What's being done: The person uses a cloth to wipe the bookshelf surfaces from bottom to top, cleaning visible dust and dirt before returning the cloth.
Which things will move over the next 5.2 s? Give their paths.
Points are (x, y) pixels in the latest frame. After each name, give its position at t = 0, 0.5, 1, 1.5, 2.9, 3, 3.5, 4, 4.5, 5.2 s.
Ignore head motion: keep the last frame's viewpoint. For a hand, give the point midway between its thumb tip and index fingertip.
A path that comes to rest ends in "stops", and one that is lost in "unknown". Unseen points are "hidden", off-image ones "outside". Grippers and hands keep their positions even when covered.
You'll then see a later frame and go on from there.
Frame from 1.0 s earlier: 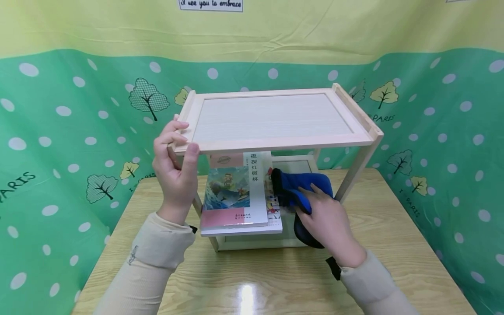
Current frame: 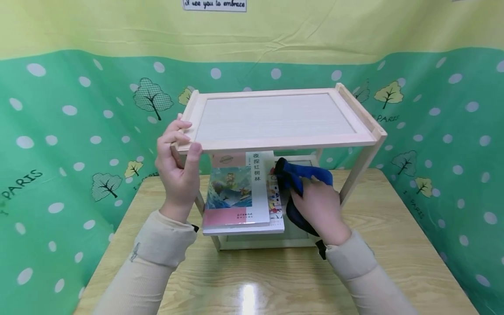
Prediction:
blue cloth with black trim: (304, 189) (303, 184) (303, 183) (303, 185) (305, 192) (304, 192) (304, 193) (303, 195) (303, 198) (303, 205)
right hand: (297, 194) (295, 189) (292, 190) (295, 193) (292, 195) (292, 195) (294, 197) (294, 203) (296, 208) (299, 214)

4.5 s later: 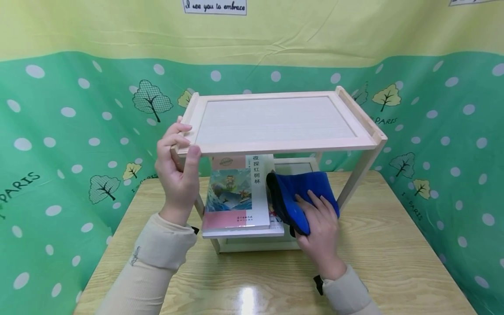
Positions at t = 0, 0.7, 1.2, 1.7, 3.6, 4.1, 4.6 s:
blue cloth with black trim: (303, 200) (303, 208) (308, 207) (327, 207) hidden hidden (364, 117)
right hand: (296, 211) (299, 217) (317, 214) (335, 205) unknown

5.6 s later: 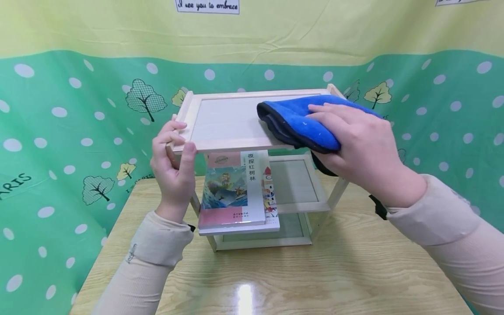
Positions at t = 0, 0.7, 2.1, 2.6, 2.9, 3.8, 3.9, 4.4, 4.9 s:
blue cloth with black trim: (317, 124) (322, 126) (301, 128) (289, 128) (284, 129) (271, 129) (269, 129) (255, 130) (245, 129)
right hand: (308, 127) (300, 135) (272, 142) (262, 143) (258, 143) (241, 143) (241, 142) (222, 143) (207, 146)

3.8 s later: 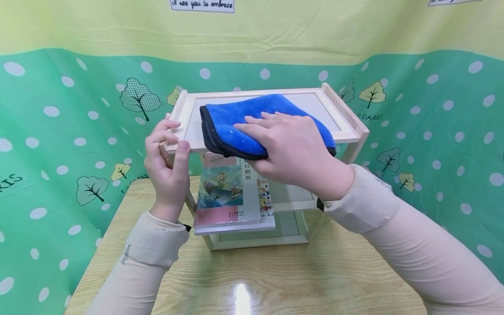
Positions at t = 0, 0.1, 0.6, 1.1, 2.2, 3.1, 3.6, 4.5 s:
blue cloth with black trim: (265, 127) (264, 127) (250, 128) (240, 128) (230, 129) (214, 130) (208, 131) (219, 130)
left hand: (173, 143) (174, 143) (174, 140) (174, 139) (161, 138) (154, 136) unknown
right hand: (236, 141) (235, 141) (216, 141) (202, 145) (198, 144) (184, 137) (177, 136) (196, 142)

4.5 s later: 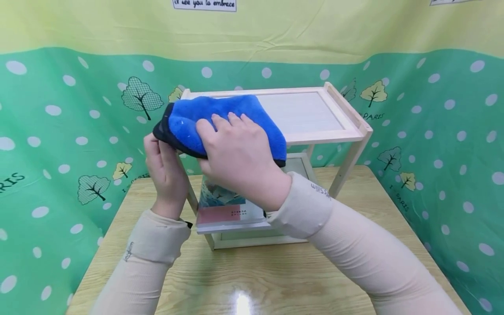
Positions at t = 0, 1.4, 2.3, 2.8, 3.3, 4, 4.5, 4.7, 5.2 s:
blue cloth with black trim: (221, 129) (221, 120) (220, 114) (220, 111) hidden hidden hidden hidden hidden
right hand: (198, 140) (186, 122) unknown

